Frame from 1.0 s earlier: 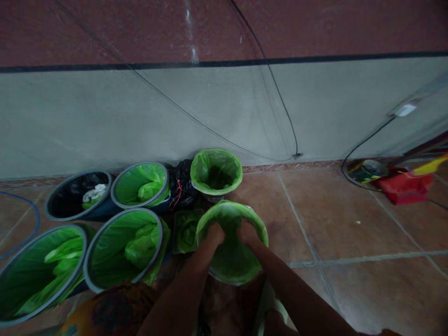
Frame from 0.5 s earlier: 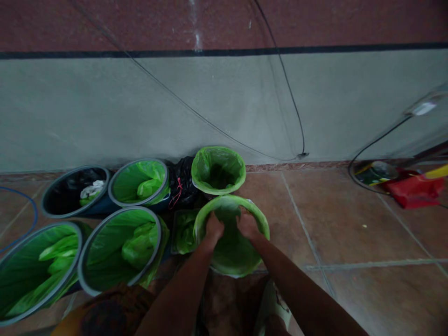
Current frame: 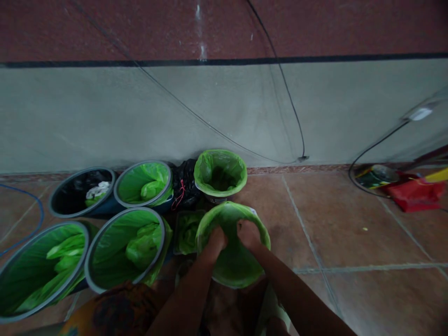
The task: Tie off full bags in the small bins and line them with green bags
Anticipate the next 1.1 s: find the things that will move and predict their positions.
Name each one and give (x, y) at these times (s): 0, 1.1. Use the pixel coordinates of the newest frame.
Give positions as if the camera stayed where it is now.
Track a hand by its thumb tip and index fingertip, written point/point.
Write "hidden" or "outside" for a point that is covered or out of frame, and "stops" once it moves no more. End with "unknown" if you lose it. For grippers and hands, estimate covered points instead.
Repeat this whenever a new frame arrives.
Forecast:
right hand: (239, 225)/(236, 226) (241, 212)/(239, 211)

